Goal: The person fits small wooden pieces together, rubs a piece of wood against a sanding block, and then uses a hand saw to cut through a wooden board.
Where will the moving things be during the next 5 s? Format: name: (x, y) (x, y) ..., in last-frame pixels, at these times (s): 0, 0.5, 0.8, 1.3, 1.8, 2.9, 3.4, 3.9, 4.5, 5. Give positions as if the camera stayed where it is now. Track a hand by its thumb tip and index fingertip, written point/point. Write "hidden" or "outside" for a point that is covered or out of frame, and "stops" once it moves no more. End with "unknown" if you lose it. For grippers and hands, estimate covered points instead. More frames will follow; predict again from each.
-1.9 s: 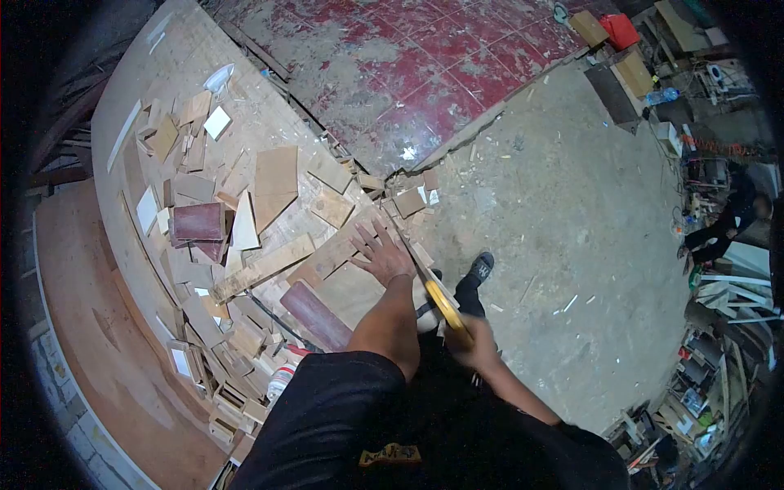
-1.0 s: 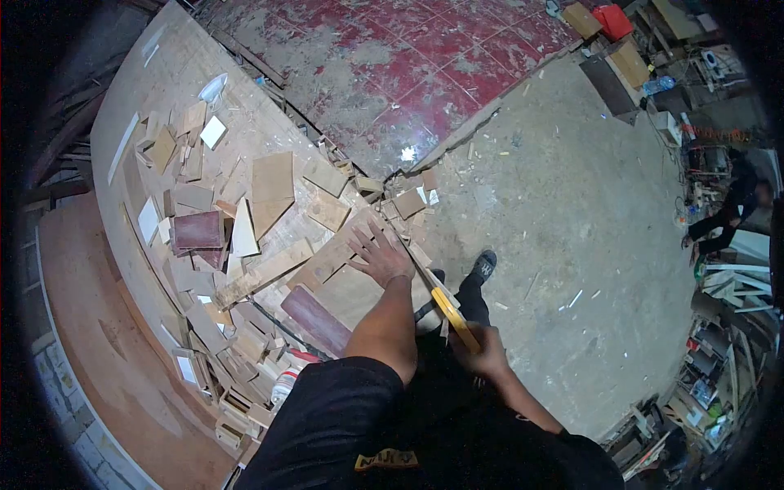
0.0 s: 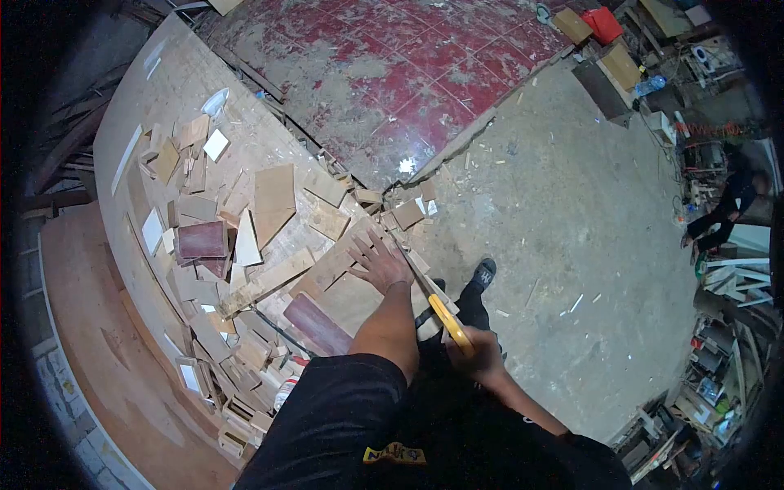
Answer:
hand saw with yellow handle: (431, 294) (426, 292) (404, 261) (407, 263) (413, 271) (426, 291) (428, 289) (428, 290) (403, 259) (407, 261)
right hand: (445, 340)/(452, 338) (437, 336)/(444, 335) (421, 304)/(426, 305) (429, 307)/(431, 310) (429, 319)/(435, 316) (442, 338)/(447, 335) (446, 333)/(451, 334) (445, 331)/(451, 333) (414, 302)/(422, 304) (422, 303)/(428, 303)

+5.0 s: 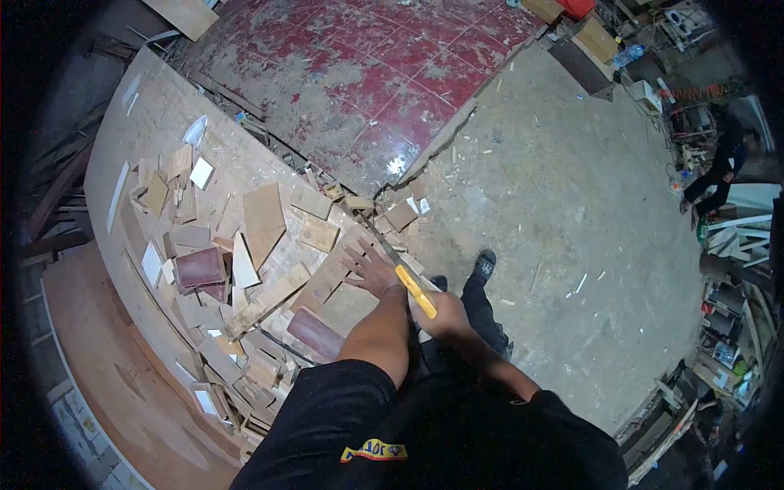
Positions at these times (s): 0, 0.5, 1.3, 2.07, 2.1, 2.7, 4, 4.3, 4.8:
hand saw with yellow handle: (398, 265) (392, 260) (415, 286) (418, 289) (426, 299) (425, 295) (425, 301) (403, 272) (409, 277)
right hand: (418, 305)/(425, 304) (408, 300)/(418, 301) (438, 334)/(441, 329) (442, 337)/(445, 336) (449, 347)/(451, 345) (446, 338)/(449, 339) (439, 348)/(453, 355) (418, 312)/(423, 307) (425, 314)/(431, 314)

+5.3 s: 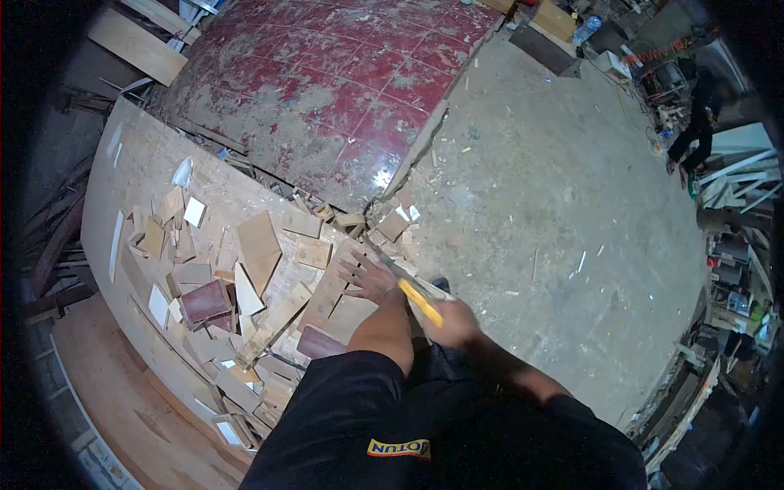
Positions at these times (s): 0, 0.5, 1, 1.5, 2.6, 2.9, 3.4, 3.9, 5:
hand saw with yellow handle: (402, 281) (423, 293) (419, 296) (431, 302) (403, 279) (423, 296) (424, 298) (425, 298) (394, 269)
right hand: (424, 316)/(430, 313) (446, 332)/(449, 326) (442, 335)/(443, 327) (451, 347)/(451, 333) (419, 322)/(426, 316) (446, 335)/(451, 331) (443, 339)/(450, 334) (449, 341)/(454, 337) (414, 303)/(418, 295)

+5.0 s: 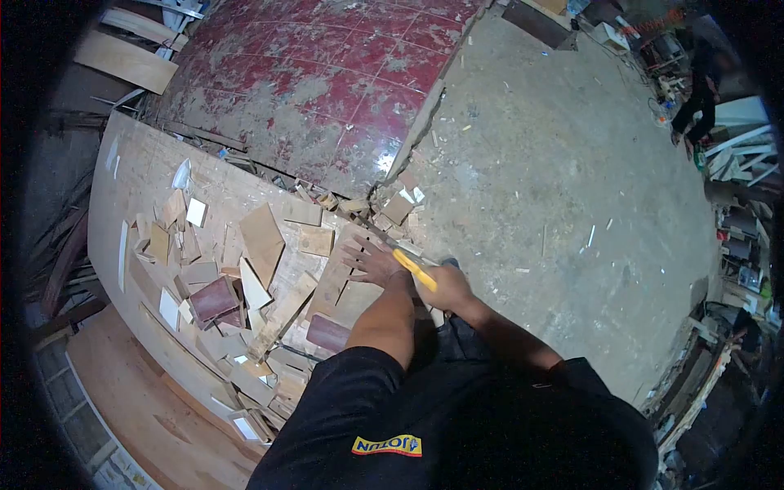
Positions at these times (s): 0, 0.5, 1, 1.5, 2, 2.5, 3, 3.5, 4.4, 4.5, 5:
hand saw with yellow handle: (397, 251) (397, 251) (399, 251) (406, 253) (435, 281) (438, 284) (443, 281) (435, 280) (437, 285) (438, 288) (440, 292)
right hand: (419, 285)/(423, 276) (425, 287)/(429, 283) (425, 286)/(430, 279) (432, 284)/(436, 278) (464, 327)/(468, 322) (466, 329)/(471, 322) (474, 324)/(476, 316) (468, 327)/(471, 319) (462, 327)/(471, 322) (463, 335)/(470, 328) (467, 333)/(473, 324)

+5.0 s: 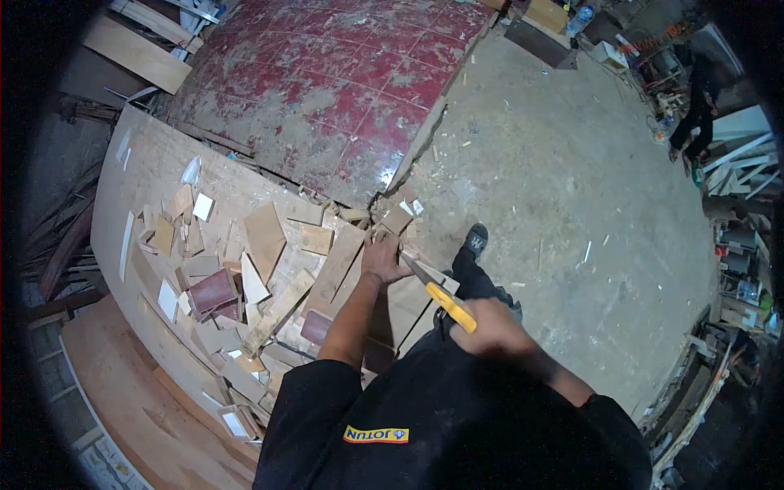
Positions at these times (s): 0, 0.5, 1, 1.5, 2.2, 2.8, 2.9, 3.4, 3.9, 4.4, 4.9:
hand saw with yellow handle: (430, 284) (432, 285) (435, 284) (437, 279) (475, 216) (379, 224) (357, 230) (299, 256) (307, 257) stops
small pale wood piece: hidden hidden hidden hidden (387, 247) (376, 319) (385, 330) (394, 338) (401, 336) (417, 310) (414, 314)
left hand: (416, 271)/(398, 242) (418, 267)/(398, 243) (417, 270)/(397, 245) (417, 272)/(396, 240) (400, 253)/(375, 241) (385, 320)/(388, 324) (394, 330)/(398, 334) (399, 347)/(399, 331) (404, 341)/(407, 329) (423, 312)/(424, 306) (417, 319)/(420, 306)
right hand: (454, 323)/(461, 316) (456, 324)/(461, 317) (459, 327)/(466, 319) (448, 313)/(458, 306) (482, 255)/(486, 241) (432, 269)/(426, 264) (404, 264)/(399, 263) (346, 276)/(344, 271) (413, 229)/(401, 226) (414, 262)/(384, 243) (419, 256)/(392, 243)

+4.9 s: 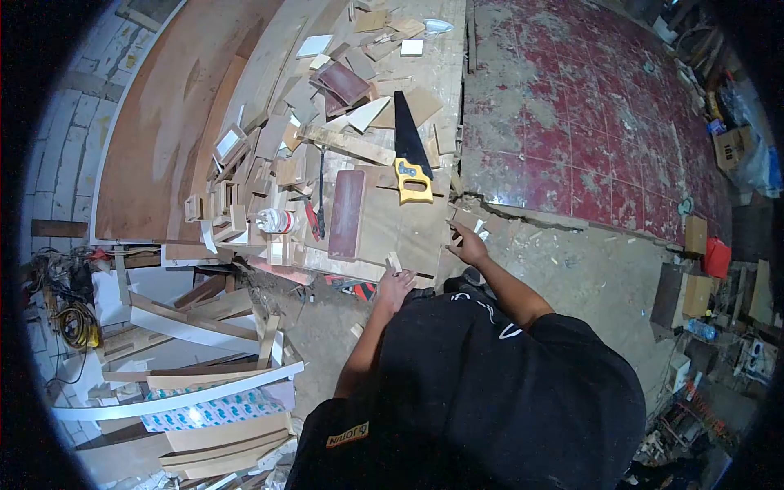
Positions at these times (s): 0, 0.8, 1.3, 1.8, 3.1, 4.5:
maroon sanding block: (347, 214) (347, 214) (347, 214) (347, 214) (352, 222) (447, 293)
small pale wood piece: (394, 262) (393, 255) (370, 246) (369, 237) (411, 261) (456, 307)
small pale wood block: (453, 239) (436, 236) (410, 232) stops
left hand: (392, 265)/(403, 266) (393, 263)/(391, 258) (371, 252)/(376, 250) (370, 243)/(378, 245) (354, 235)/(358, 226) (432, 300)/(447, 288)
right hand: (447, 247)/(450, 221) (429, 250)/(438, 224) (406, 247)/(410, 217) (372, 237)/(372, 230) (416, 258)/(411, 255) (451, 311)/(460, 306)

